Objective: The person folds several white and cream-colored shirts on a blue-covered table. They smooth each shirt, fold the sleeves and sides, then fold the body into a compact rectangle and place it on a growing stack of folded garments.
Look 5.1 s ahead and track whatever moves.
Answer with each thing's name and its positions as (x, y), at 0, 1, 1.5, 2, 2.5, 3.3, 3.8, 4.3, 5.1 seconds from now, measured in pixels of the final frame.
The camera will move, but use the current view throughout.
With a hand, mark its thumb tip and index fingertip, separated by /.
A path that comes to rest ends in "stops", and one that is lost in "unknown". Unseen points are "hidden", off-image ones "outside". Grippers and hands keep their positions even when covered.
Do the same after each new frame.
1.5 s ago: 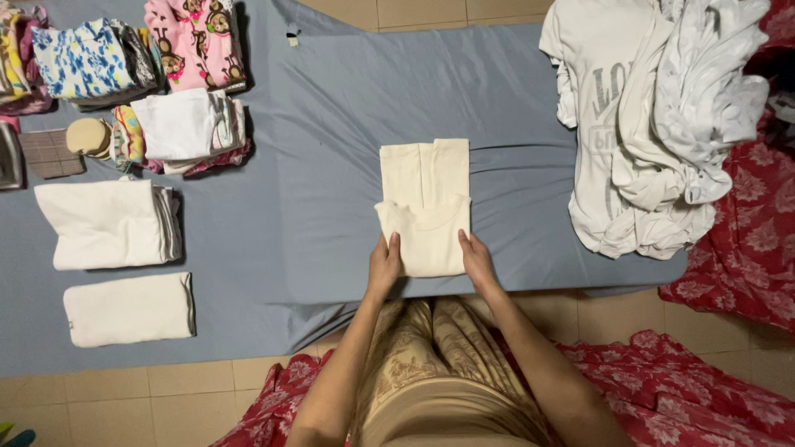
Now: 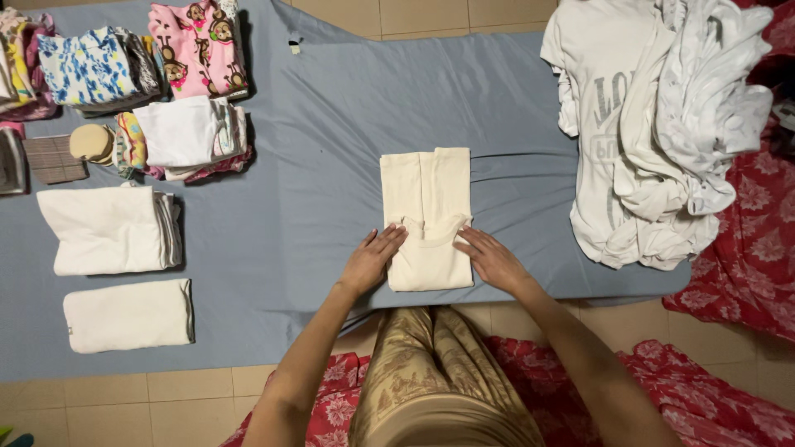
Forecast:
cream shirt: (427, 223) (427, 193) (426, 196) (425, 191) (425, 191) (414, 188) (342, 297) (288, 333) (258, 314)
left hand: (387, 256)/(405, 233) (393, 156)/(386, 160) (368, 164)/(372, 179) (417, 176)/(410, 155) (411, 190)/(385, 167) (375, 265)/(357, 255) (322, 321)/(327, 297) (237, 361)/(248, 337) (232, 341)/(247, 315)
right hand: (472, 256)/(454, 239) (457, 156)/(465, 164) (473, 160)/(475, 180) (433, 177)/(442, 151) (432, 190)/(449, 163) (428, 194)/(418, 180) (372, 318)/(355, 299) (317, 354)/(302, 335) (284, 324)/(271, 311)

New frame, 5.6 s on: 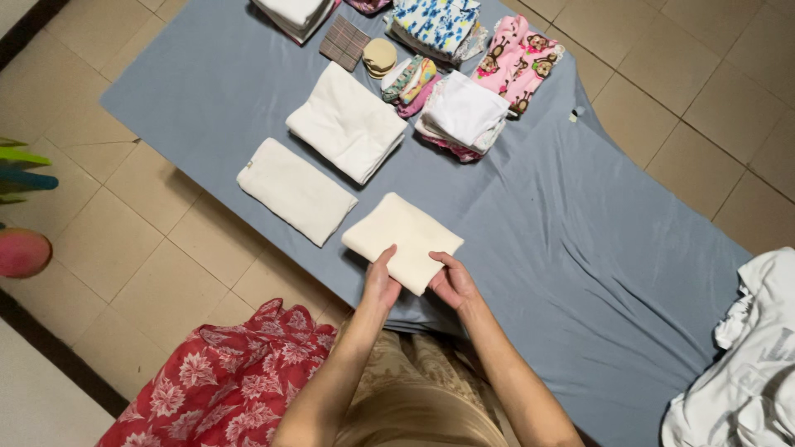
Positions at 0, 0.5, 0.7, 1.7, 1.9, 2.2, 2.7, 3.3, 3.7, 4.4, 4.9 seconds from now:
cream shirt: (402, 242) (349, 112) (350, 124) (350, 105) stops
white T-shirt: (762, 394) (762, 394) (762, 394) (762, 394) (762, 394) (762, 394) (762, 394) (762, 394) (762, 394) outside (774, 316)
left hand: (393, 246)/(395, 238) (336, 128)/(342, 122) (334, 133)/(340, 130) (382, 132)/(371, 98) (377, 135)/(367, 99) (416, 189)/(421, 150) (560, 312)/(589, 282) (648, 374)/(664, 356) (716, 395)/(724, 377) outside (703, 296)/(708, 267)
right hand: (434, 254)/(423, 246) (421, 228)/(411, 214) (415, 225)/(406, 212) (423, 230)/(419, 215) (439, 246)/(436, 230) (483, 275)/(478, 255) (626, 365)/(621, 347) (778, 412)/outside outside outside (754, 393)/outside

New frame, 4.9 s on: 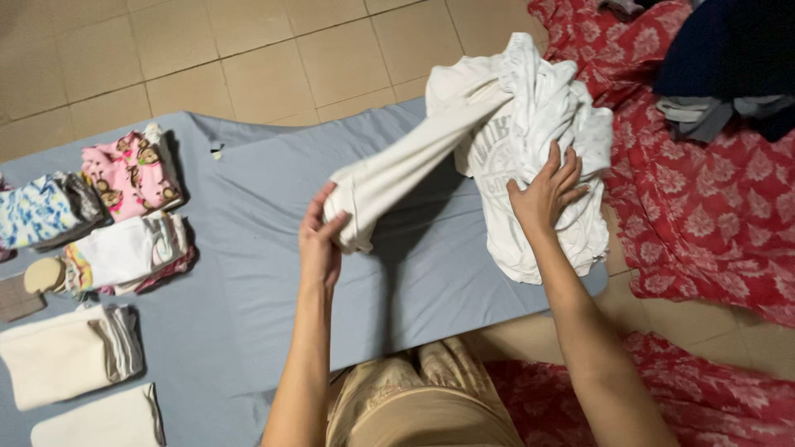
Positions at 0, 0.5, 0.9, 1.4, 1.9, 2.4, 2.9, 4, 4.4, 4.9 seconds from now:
white T-shirt: (416, 155) (345, 222) (255, 265) (311, 244) (280, 251) (246, 261) (249, 281) (340, 251) (347, 251) (357, 262)
left hand: (346, 215)/(336, 185) (261, 266)/(264, 255) (66, 253)/(46, 228) (350, 223)/(338, 205) (331, 259)/(335, 255) (218, 278)/(219, 258) (269, 282)/(229, 259) (301, 256)/(311, 262) (299, 215)/(295, 202) (344, 264)/(345, 275)
right hand: (509, 183)/(556, 145) (424, 174)/(418, 161) (415, 245)/(392, 235) (419, 242)/(403, 240) (352, 270)/(339, 239) (306, 231)/(300, 226) (247, 230)/(251, 239) (354, 186)/(340, 193) (381, 236)/(366, 226) (372, 233)/(349, 231)

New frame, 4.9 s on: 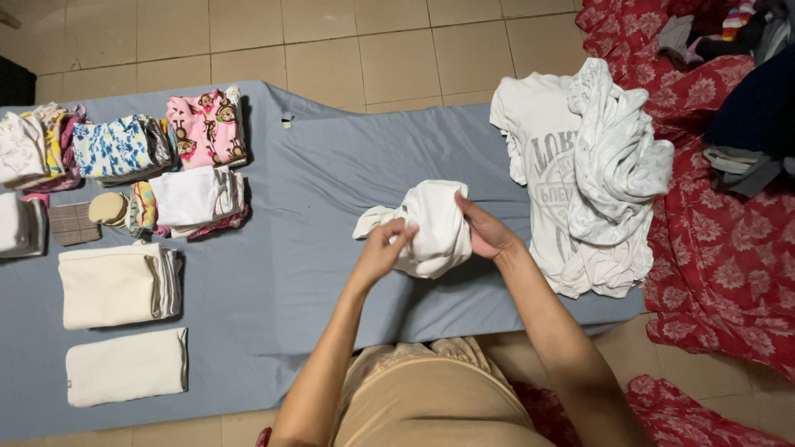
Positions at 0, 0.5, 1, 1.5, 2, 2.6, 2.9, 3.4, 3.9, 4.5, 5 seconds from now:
white T-shirt: (429, 227) (371, 205) (403, 197) (437, 194) (425, 222) (436, 215) (425, 224) (408, 230) (412, 217) (423, 224) (425, 220)
left hand: (418, 227)/(412, 240) (316, 164)/(333, 171) (373, 171)/(359, 145) (348, 153)/(346, 132) (382, 236)/(390, 228) (384, 211)/(388, 212) (304, 206)/(313, 209) (378, 185)/(391, 193) (332, 190)/(323, 171) (373, 206)/(378, 207) (388, 202)/(388, 188)
right hand: (455, 198)/(426, 197) (486, 206)/(483, 207) (447, 205)/(434, 202) (551, 158)/(501, 147) (477, 173)/(425, 184) (490, 176)/(449, 180) (553, 181)/(494, 189) (409, 249)/(401, 231) (465, 188)/(436, 189) (459, 200)/(441, 204) (446, 208)/(429, 209)

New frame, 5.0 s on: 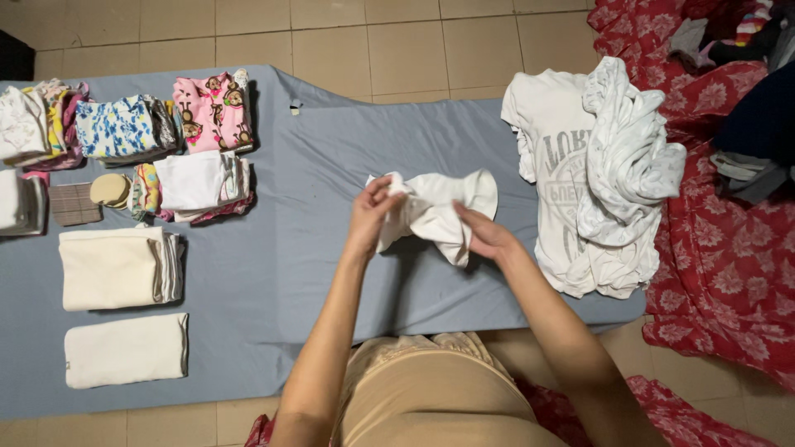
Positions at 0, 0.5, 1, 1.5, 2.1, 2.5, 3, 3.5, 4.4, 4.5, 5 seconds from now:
white T-shirt: (432, 214) (439, 202) (427, 217) (419, 188) (424, 162) (438, 166) (449, 191) (431, 205) (409, 198) (408, 195) (379, 209)
left hand: (397, 194)/(397, 179) (335, 175)/(337, 176) (334, 200)/(323, 181) (323, 158)/(319, 158) (329, 171)/(324, 173) (315, 176)/(312, 178) (285, 117)/(282, 124) (344, 120)/(337, 124) (326, 186)/(318, 185) (323, 190)/(314, 189) (250, 188)/(248, 185)
right hand: (455, 202)/(436, 202) (531, 165)/(523, 160) (506, 266)/(497, 249) (523, 143)/(505, 147) (545, 159)/(556, 160) (580, 153)/(570, 150) (607, 137)/(605, 109) (546, 127)/(552, 126) (348, 160)/(331, 145) (352, 157)/(332, 150) (359, 138)/(363, 130)

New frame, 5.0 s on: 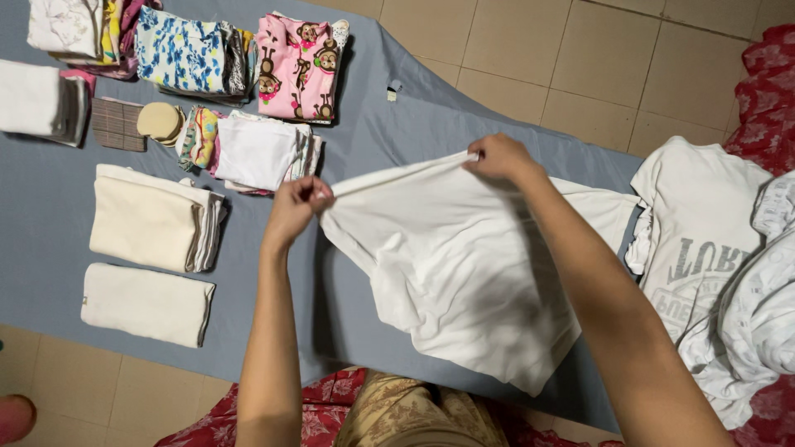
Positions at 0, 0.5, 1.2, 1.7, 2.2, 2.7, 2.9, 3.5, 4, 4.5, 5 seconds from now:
white T-shirt: (466, 267) (471, 251) (487, 241) (499, 241) (497, 257) (486, 251) (486, 249) (482, 235) (489, 246) (507, 272) (494, 256)
left hand: (330, 199)/(329, 196) (345, 238)/(338, 234) (396, 269)/(394, 279) (384, 266)/(395, 259) (335, 273)/(337, 260) (328, 297)/(333, 293) (376, 314)/(374, 306) (391, 313)/(393, 308) (410, 296)/(407, 304) (420, 295)/(415, 292) (412, 335)/(404, 327)
right hand: (466, 169)/(471, 156) (481, 223)/(499, 190) (537, 356)/(545, 359) (533, 358)/(542, 367) (618, 391)/(624, 400) (590, 376)/(592, 377) (585, 377)/(586, 374) (586, 380)/(585, 377) (584, 381)/(582, 378) (628, 387)/(627, 378) (586, 384)/(595, 373)

